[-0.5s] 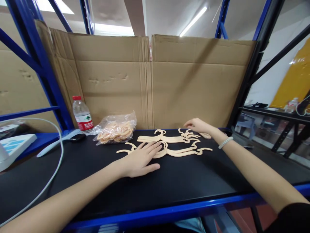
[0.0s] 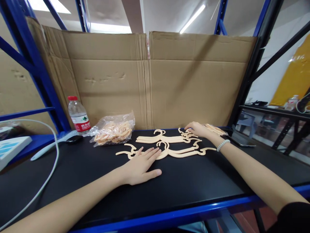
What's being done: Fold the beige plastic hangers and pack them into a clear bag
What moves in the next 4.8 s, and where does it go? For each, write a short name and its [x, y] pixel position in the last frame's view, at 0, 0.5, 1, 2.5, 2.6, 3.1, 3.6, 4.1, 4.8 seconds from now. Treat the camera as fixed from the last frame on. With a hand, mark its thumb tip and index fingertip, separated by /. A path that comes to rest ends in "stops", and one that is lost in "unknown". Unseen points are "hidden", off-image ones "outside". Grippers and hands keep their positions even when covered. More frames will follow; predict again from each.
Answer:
beige plastic hanger body: [160, 139] [160, 139] [160, 139] [160, 139] [160, 139] [161, 139] [162, 132] [173, 121] [177, 128]
beige hanger end piece: hidden hidden [188, 132] [156, 141] [152, 143] [132, 136] [134, 135] [129, 137] [131, 133]
right hand: [189, 129]/[185, 130] [195, 131]/[185, 129] [192, 131]/[185, 131] [166, 139]/[166, 136] [161, 146]/[161, 143] [175, 142]/[173, 143] [177, 134]/[177, 135] [183, 133]/[177, 125] [178, 134]/[175, 131]

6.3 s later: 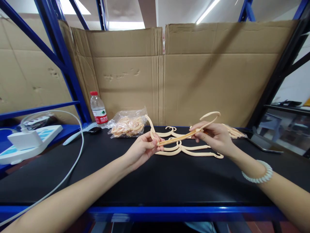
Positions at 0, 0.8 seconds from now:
beige hanger end piece: [153, 129] [139, 132]
left hand: [163, 142]/[157, 142] [158, 137]/[151, 136]

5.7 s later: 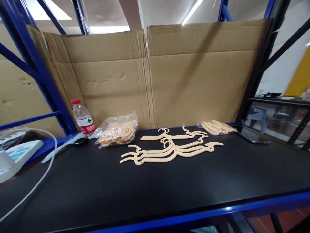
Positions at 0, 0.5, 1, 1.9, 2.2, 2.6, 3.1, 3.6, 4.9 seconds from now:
beige plastic hanger body: [165, 136] [165, 136] [165, 136] [165, 136] [165, 136] [165, 136] [165, 136] [163, 136] [173, 139]
beige hanger end piece: [187, 131] [187, 131] [187, 131] [187, 129] [186, 123] [162, 129] [132, 131] [128, 135] [140, 143]

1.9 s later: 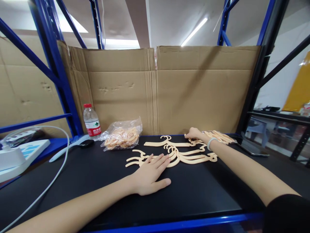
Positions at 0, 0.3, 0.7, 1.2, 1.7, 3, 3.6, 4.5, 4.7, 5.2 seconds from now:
beige plastic hanger body: [167, 143] [167, 143] [167, 143] [167, 143] [168, 142] [183, 143] [189, 151] stops
beige hanger end piece: [189, 137] [188, 131] [166, 135] [138, 136] [134, 139] [145, 148] [146, 147] [147, 149] stops
left hand: [172, 183]/[174, 159] [170, 182]/[173, 158] [164, 156]/[163, 148] [148, 143]/[147, 144] [143, 141]/[141, 142] [156, 153]/[152, 154] [157, 156]/[152, 155] [157, 159]/[154, 161] [157, 160]/[153, 161] [157, 163]/[152, 161]
right hand: [186, 137]/[190, 138] [186, 131]/[188, 134] [167, 139]/[164, 137] [175, 137]/[171, 137] [183, 142]/[182, 143] [187, 149]/[184, 149] [189, 152]/[185, 154] [189, 154]/[187, 158] stops

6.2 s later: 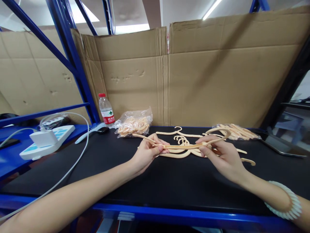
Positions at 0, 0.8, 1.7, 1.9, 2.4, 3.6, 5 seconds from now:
beige plastic hanger body: [203, 144] [199, 139] [189, 154] [189, 150] stops
beige hanger end piece: [149, 140] [150, 149] [149, 150] [150, 147] stops
beige hanger end piece: hidden hidden [209, 134] [209, 134] hidden [208, 130] [174, 141]
left hand: [168, 147]/[160, 146] [183, 191]/[186, 193] [179, 181]/[187, 161] [179, 177]/[186, 159] unknown
right hand: [201, 146]/[197, 146] [200, 139]/[199, 138] [187, 157]/[190, 143] [187, 153]/[189, 140] [198, 134]/[193, 130] [211, 129]/[210, 130] [176, 132]/[172, 127]

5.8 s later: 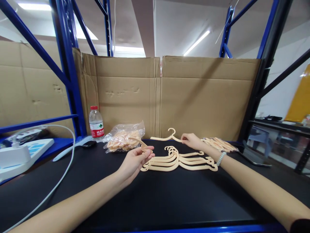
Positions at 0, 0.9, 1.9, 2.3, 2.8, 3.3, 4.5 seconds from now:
beige plastic hanger body: [172, 137] [183, 140] [188, 148] [188, 148] [186, 152] [188, 149] [189, 150]
beige hanger end piece: [141, 144] [142, 145] [148, 150] stops
left hand: [150, 151]/[152, 148] [151, 151]/[148, 152] [157, 160]/[152, 159] [158, 162]/[151, 160] [156, 162]/[149, 159] [156, 156]/[149, 158] [157, 159]/[151, 160]
right hand: [183, 142]/[182, 142] [190, 147]/[184, 145] [187, 150]/[188, 158] [186, 150]/[185, 156] [185, 154]/[186, 162] [187, 151]/[188, 159] [188, 152]/[188, 159]

